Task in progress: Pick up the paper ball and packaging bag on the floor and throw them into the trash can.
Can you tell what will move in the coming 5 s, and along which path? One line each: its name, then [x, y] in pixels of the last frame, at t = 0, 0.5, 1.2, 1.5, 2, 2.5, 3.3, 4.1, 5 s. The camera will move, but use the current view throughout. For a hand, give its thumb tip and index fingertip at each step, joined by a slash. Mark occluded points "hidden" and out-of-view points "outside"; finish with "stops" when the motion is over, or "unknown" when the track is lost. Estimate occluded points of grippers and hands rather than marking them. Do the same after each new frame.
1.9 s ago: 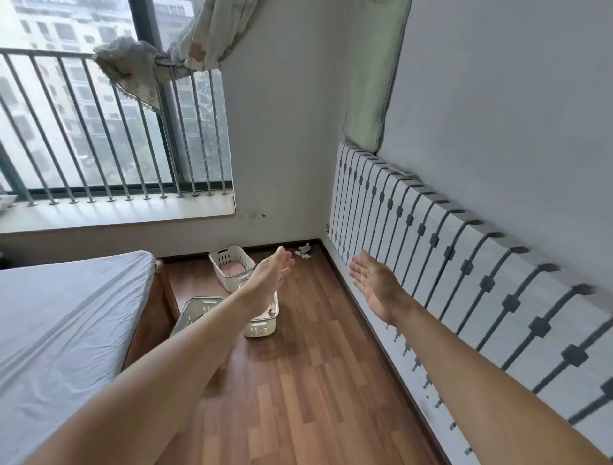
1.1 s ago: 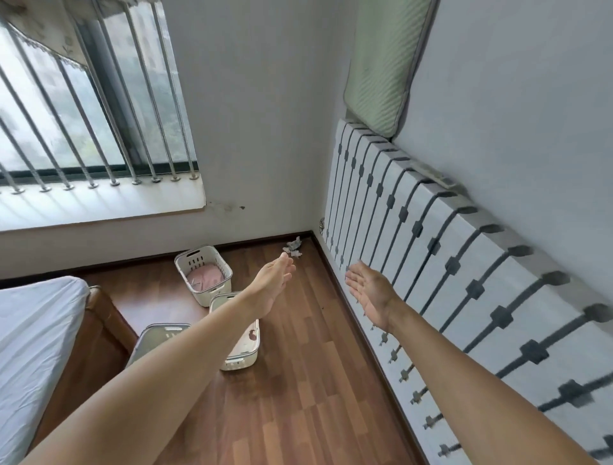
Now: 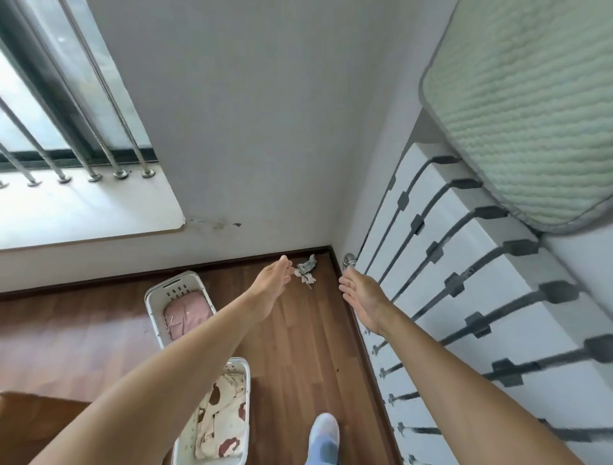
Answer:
green and white packaging bag: [306, 267] [306, 267] [306, 267] [306, 267] [306, 267] [295, 257] [280, 267] [265, 208] [224, 192]
crumpled white paper ball: [308, 279] [308, 279] [308, 279] [308, 279] [308, 279] [301, 275] [294, 278] [283, 208] [253, 180]
left hand: [285, 257]/[293, 262] [291, 205]/[294, 212] [290, 227]/[291, 227] [298, 250]/[302, 247] [301, 269]/[305, 266] [287, 263]/[290, 258] [273, 268]/[276, 267] [254, 206]/[256, 202] [209, 195]/[208, 187]
right hand: [346, 265]/[345, 271] [329, 214]/[328, 226] [313, 241]/[315, 242] [312, 258]/[312, 256] [308, 276]/[314, 270] [303, 278]/[308, 270] [300, 277]/[295, 275] [287, 206]/[283, 201] [257, 180]/[250, 176]

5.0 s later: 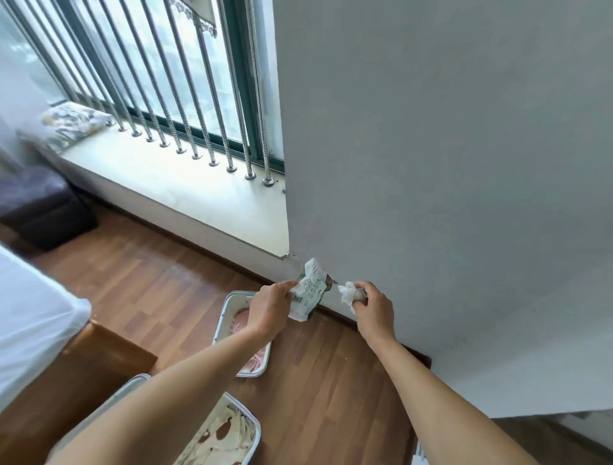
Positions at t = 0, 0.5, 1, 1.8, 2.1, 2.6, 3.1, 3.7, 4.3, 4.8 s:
green and white packaging bag: [309, 289] [64, 378] outside hidden hidden hidden hidden hidden hidden hidden
crumpled white paper ball: [351, 293] [163, 340] outside hidden hidden hidden hidden hidden hidden hidden
left hand: [287, 291]/[294, 277] [71, 373]/[83, 353] outside unknown
right hand: [353, 298]/[349, 286] [173, 345]/[169, 327] outside unknown

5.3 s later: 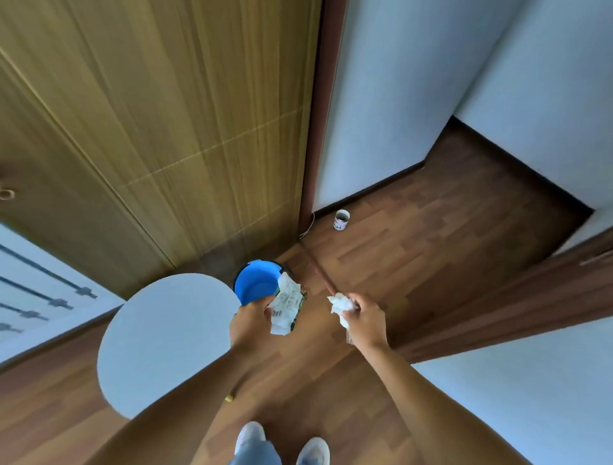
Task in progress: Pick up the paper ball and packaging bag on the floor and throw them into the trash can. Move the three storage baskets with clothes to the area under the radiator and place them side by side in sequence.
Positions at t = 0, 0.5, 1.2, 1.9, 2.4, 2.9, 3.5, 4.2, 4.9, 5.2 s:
green and white packaging bag: [286, 304] [265, 284] [259, 290] [261, 295] [261, 295] [261, 295] hidden hidden hidden hidden
crumpled white paper ball: [341, 305] [303, 271] [276, 281] [270, 295] [270, 295] [270, 295] hidden hidden hidden hidden
left hand: [270, 304]/[270, 296] [250, 269]/[250, 262] [252, 276]/[252, 269] [253, 268]/[251, 263] [215, 227]/[213, 220] [124, 263]/[108, 256] outside unknown
right hand: [351, 311]/[346, 295] [304, 265]/[301, 257] [275, 272]/[274, 271] [272, 262]/[270, 256] [243, 212]/[238, 202] [169, 232]/[160, 217] outside unknown

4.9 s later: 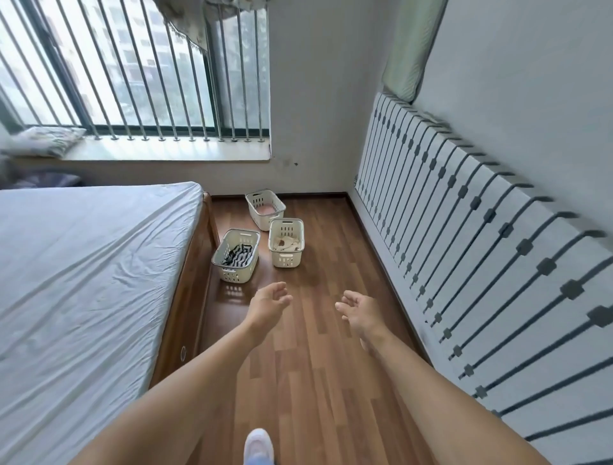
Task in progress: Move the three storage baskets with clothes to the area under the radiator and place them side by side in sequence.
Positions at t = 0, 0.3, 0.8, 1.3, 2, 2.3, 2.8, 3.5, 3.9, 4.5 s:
basket with cream patterned clothes: [286, 242] [286, 242] [286, 242] [286, 242] [286, 242] [286, 242] [286, 246] [287, 214] [276, 182] [244, 159]
left hand: [289, 294]/[284, 281] [281, 245]/[278, 237] [281, 199]/[278, 196] [290, 182]/[287, 182] [276, 194]/[272, 196] [274, 216]/[270, 218] [273, 248]/[269, 249] [275, 217]/[275, 212] [267, 183]/[265, 181] [245, 163]/[240, 158]
right hand: [336, 304]/[346, 294] [321, 252]/[331, 245] [313, 206]/[321, 204] [321, 183]/[325, 182] [305, 192]/[309, 195] [304, 214]/[306, 217] [300, 245]/[306, 247] [308, 213]/[305, 211] [302, 175]/[298, 173] [276, 152]/[273, 151]

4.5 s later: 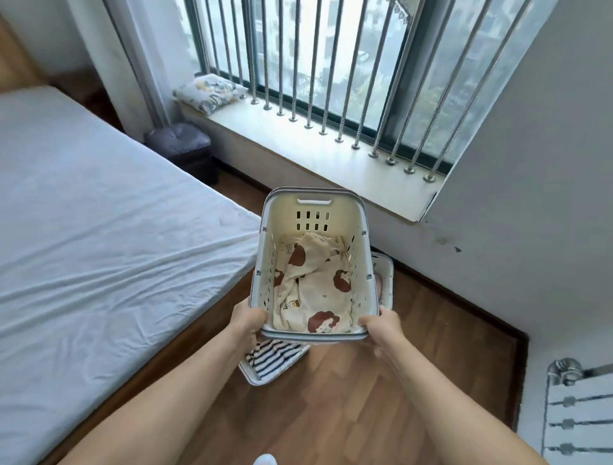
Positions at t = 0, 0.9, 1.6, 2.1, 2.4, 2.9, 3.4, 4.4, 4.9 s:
basket with cream patterned clothes: [314, 268] outside hidden hidden hidden hidden hidden hidden hidden
left hand: [264, 324]/[269, 300] outside unknown
right hand: [360, 325]/[360, 310] [90, 442]/[79, 437] outside unknown

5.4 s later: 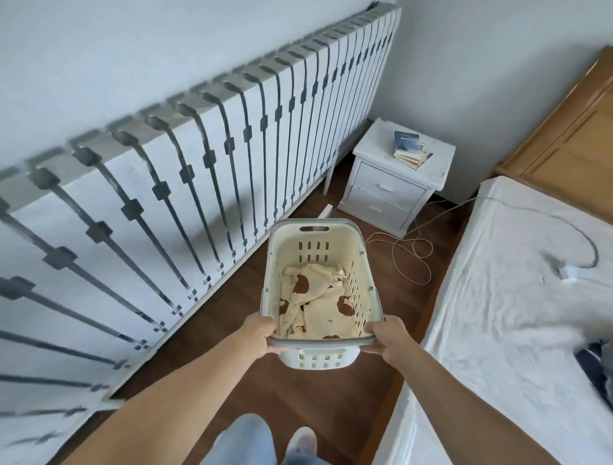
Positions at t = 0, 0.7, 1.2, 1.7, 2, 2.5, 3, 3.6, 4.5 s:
basket with cream patterned clothes: [318, 291] [305, 252] [299, 273] [283, 299] [273, 296] [271, 282] stops
left hand: [273, 338]/[274, 325] [284, 283]/[285, 275] [301, 303]/[299, 300] [287, 326]/[282, 325] [280, 324]/[273, 324] [273, 302]/[272, 303] [277, 300]/[273, 301] [263, 284]/[253, 288] [162, 326]/[164, 321]
right hand: [365, 329]/[367, 321] [346, 262]/[344, 260] [335, 263]/[332, 263] [313, 287]/[311, 286] [304, 288]/[302, 286] [302, 278]/[299, 275] [305, 276]/[303, 273] [292, 264]/[288, 260] [211, 277]/[196, 278]

